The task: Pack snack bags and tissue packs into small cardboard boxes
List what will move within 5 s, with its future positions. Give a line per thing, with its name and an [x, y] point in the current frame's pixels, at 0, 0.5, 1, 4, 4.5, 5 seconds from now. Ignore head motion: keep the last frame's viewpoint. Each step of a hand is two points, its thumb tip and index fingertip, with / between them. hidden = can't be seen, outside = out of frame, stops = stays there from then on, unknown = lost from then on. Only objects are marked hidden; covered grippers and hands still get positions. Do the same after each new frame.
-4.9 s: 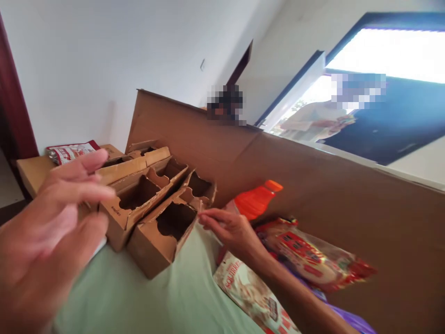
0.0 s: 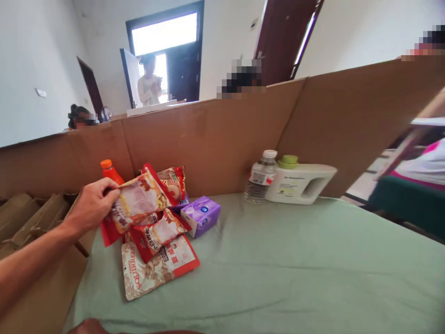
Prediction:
large red snack bag: [138, 204] [169, 209] [169, 209] [170, 200] [179, 273] [167, 319]
brown cardboard box: [45, 292] [45, 292] outside hidden outside hidden
left hand: [119, 190]/[121, 194] [87, 213]/[93, 207] outside unknown

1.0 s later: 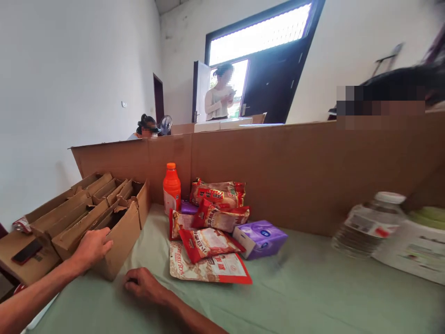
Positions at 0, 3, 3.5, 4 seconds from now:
large red snack bag: [221, 217] [227, 205] [236, 241] [216, 271]
brown cardboard box: [115, 241] hidden [214, 316] hidden
right hand: [131, 290]/[123, 294] [235, 204]/[235, 211] [241, 254]/[264, 285] [247, 286]/[273, 322]

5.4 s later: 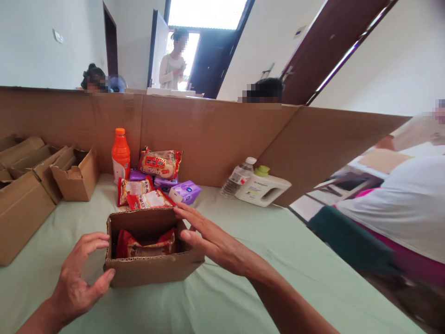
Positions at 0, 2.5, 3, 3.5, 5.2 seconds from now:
white Three Squirrels snack pouch: [148, 224] [148, 224] [148, 224] [148, 224] [138, 220]
small taped cardboard box: [76, 174] [76, 174] [77, 177] [73, 254] hidden
left hand: [105, 261]/[107, 247] [138, 255]/[145, 244] [82, 176]/[82, 173] [7, 274]/[13, 274] unknown
right hand: [179, 235]/[170, 208] [243, 236]/[241, 229] unknown

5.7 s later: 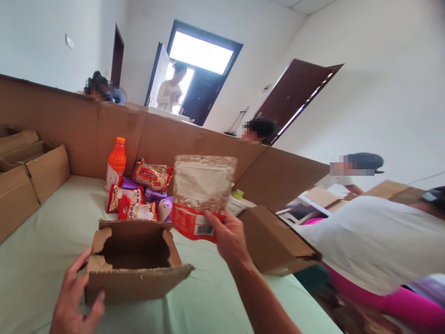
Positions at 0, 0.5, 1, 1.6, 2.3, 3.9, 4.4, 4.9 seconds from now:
white Three Squirrels snack pouch: [202, 197] [270, 306] outside outside outside [186, 224] [139, 266] [145, 262]
small taped cardboard box: [136, 263] [142, 272] [142, 272] [142, 272] [142, 272] [148, 272] [153, 267] [152, 265]
left hand: [98, 287]/[101, 273] outside outside outside outside [122, 281]/[121, 284] [103, 291]/[114, 299] [104, 288]/[111, 286]
right hand: [205, 209]/[202, 209] outside/[259, 319] outside outside outside [183, 230]/[174, 222] [144, 261]/[140, 268] [187, 244]/[183, 242]

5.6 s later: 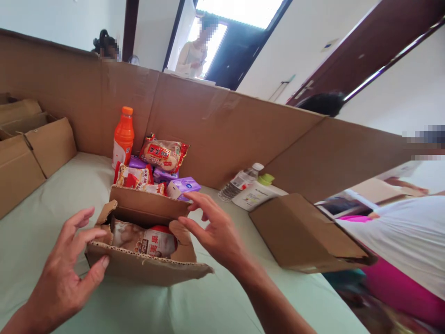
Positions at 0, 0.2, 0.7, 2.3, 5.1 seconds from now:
small taped cardboard box: [147, 241] [144, 238] [142, 241] [388, 332] [325, 280]
left hand: [100, 250]/[104, 235] [104, 250]/[108, 227] [105, 239]/[118, 229] [138, 284]/[154, 276] unknown
right hand: [183, 211]/[178, 199] [177, 202]/[172, 204] [167, 300]/[161, 241] outside/[420, 322] unknown

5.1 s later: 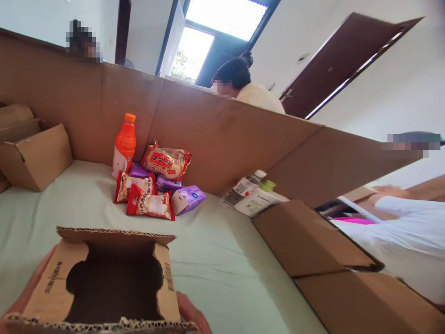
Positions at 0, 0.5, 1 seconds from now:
small red and white snack bag: [151, 204] [147, 206] [231, 181]

